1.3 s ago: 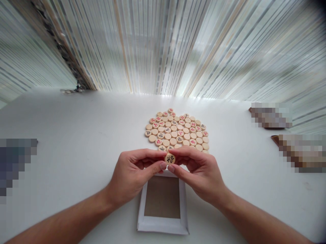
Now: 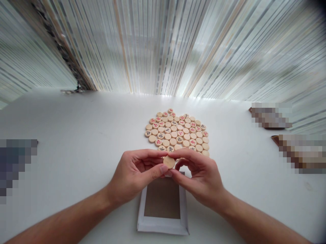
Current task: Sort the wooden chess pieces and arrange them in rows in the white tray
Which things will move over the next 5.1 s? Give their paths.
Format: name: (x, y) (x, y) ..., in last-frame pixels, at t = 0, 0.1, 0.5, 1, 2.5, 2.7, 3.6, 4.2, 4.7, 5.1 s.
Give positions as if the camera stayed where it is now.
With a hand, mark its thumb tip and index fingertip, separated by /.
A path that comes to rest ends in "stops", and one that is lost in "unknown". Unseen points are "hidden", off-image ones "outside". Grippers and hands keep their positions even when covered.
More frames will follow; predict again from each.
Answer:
left hand: (170, 168)/(171, 155) (170, 167)/(171, 154) (170, 172)/(167, 157) (171, 171)/(170, 159) (170, 168)/(172, 157) (170, 172)/(174, 160) (173, 168)/(176, 165) (172, 166)/(174, 165) (169, 164)/(178, 162) (165, 161)/(175, 162)
right hand: (168, 171)/(167, 157) (168, 170)/(168, 156) (169, 171)/(167, 157) (167, 173)/(167, 158) (166, 175)/(169, 156) (167, 178)/(170, 159) (168, 165)/(165, 161) (165, 174)/(166, 163) (167, 171)/(164, 158) (169, 169)/(164, 158)

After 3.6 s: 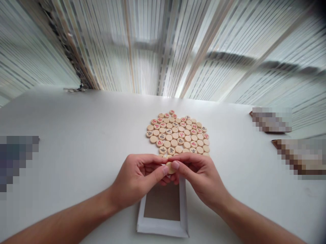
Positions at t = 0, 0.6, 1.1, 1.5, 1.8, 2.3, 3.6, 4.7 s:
wooden chess piece with black 将 character: (171, 167) (171, 167) (170, 165) (171, 165) (171, 166) (162, 182) (157, 176) (157, 176)
left hand: (176, 169)/(178, 167) (174, 167)/(176, 167) (172, 165)/(180, 163) (168, 162)/(178, 164) (156, 171)/(160, 168) (155, 170)/(156, 176) (144, 135)/(145, 145) (153, 115)/(153, 116)
right hand: (171, 165)/(167, 162) (167, 175)/(168, 164) (169, 172)/(166, 159) (171, 170)/(167, 159) (170, 172)/(172, 163) (163, 188)/(160, 182) (167, 175)/(167, 178) (200, 120)/(197, 123)

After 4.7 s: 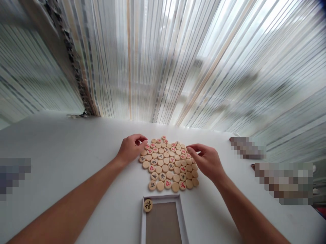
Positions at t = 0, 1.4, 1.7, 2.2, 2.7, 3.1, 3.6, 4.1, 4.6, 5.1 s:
wooden chess piece with red 帅 character: hidden (185, 149) (181, 143) (168, 171) (165, 184) (163, 187) (164, 187) (167, 188) (164, 187) (167, 190)
left hand: (147, 141)/(147, 142) (148, 142)/(148, 142) (145, 138)/(146, 138) (170, 174)/(169, 170) (164, 186)/(165, 183) (164, 188)/(166, 188) (164, 190)/(168, 183) (167, 196)/(171, 184) (166, 192)/(169, 186) (166, 200)/(173, 187)
right hand: (187, 147)/(186, 149) (184, 149)/(184, 151) (178, 143)/(177, 142) (170, 168)/(168, 167) (166, 186)/(165, 181) (164, 193)/(166, 187) (165, 190)/(165, 184) (163, 199)/(167, 186) (163, 194)/(165, 188) (163, 201)/(168, 189)

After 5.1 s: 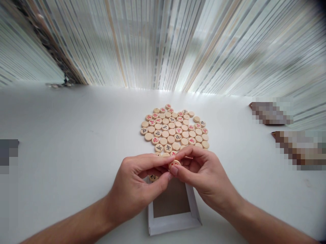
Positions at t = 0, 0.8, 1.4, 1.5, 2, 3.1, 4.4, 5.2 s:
left hand: (173, 173)/(181, 160) (172, 170)/(176, 160) (172, 166)/(180, 159) (173, 171)/(182, 160) (171, 174)/(177, 159) (171, 166)/(172, 159) (173, 173)/(178, 156) (173, 171)/(179, 159)
right hand: (170, 177)/(174, 163) (171, 175)/(175, 161) (171, 169)/(171, 160) (170, 175)/(174, 162) (172, 176)/(174, 160) (172, 172)/(170, 156) (178, 160)/(177, 173) (177, 165)/(175, 169)

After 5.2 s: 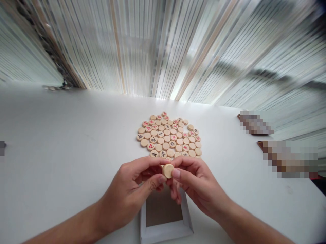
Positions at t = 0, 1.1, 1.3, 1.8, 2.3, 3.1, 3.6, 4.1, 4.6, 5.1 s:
wooden chess piece with red 帅 character: (168, 171) (165, 169) (167, 169) (167, 170) (152, 184) (149, 183) stops
left hand: (167, 177)/(173, 165) (165, 173)/(168, 165) (163, 174)/(171, 169) (164, 176)/(166, 166) (147, 148)/(151, 148) (148, 150)/(154, 150) (147, 148)/(153, 149) (139, 129)/(146, 129) (135, 95)/(140, 92) (140, 121)/(145, 122)
right hand: (170, 170)/(169, 175) (168, 170)/(160, 174) (166, 173)/(163, 170) (162, 186)/(166, 166) (153, 190)/(152, 185) (149, 187)/(149, 185) (152, 188)/(152, 182) (167, 163)/(167, 165) (171, 156)/(170, 162) (172, 122)/(170, 124)

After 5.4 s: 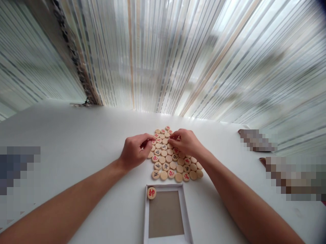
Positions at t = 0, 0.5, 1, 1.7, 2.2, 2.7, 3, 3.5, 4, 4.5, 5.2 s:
wooden chess piece with black 士 character: (170, 141) (173, 137) (167, 149) (168, 155) (168, 153) (168, 153) (169, 154) (168, 156) (167, 154) (168, 155) (169, 156)
left hand: (150, 141)/(154, 142) (152, 143)/(157, 144) (166, 152)/(168, 151) (169, 154)/(170, 156) (168, 156)/(170, 154) (168, 158)/(171, 150) (169, 158)/(171, 153) (169, 156)/(171, 153) (169, 155)/(169, 150) (170, 155)/(170, 152) (170, 160)/(172, 151)
right hand: (170, 140)/(169, 140) (173, 138)/(176, 140) (169, 150)/(168, 148) (167, 157)/(169, 153) (169, 153)/(168, 150) (166, 162)/(167, 151) (165, 161)/(166, 155) (166, 157)/(164, 155) (166, 160)/(164, 153) (164, 161)/(166, 156) (165, 162)/(168, 156)

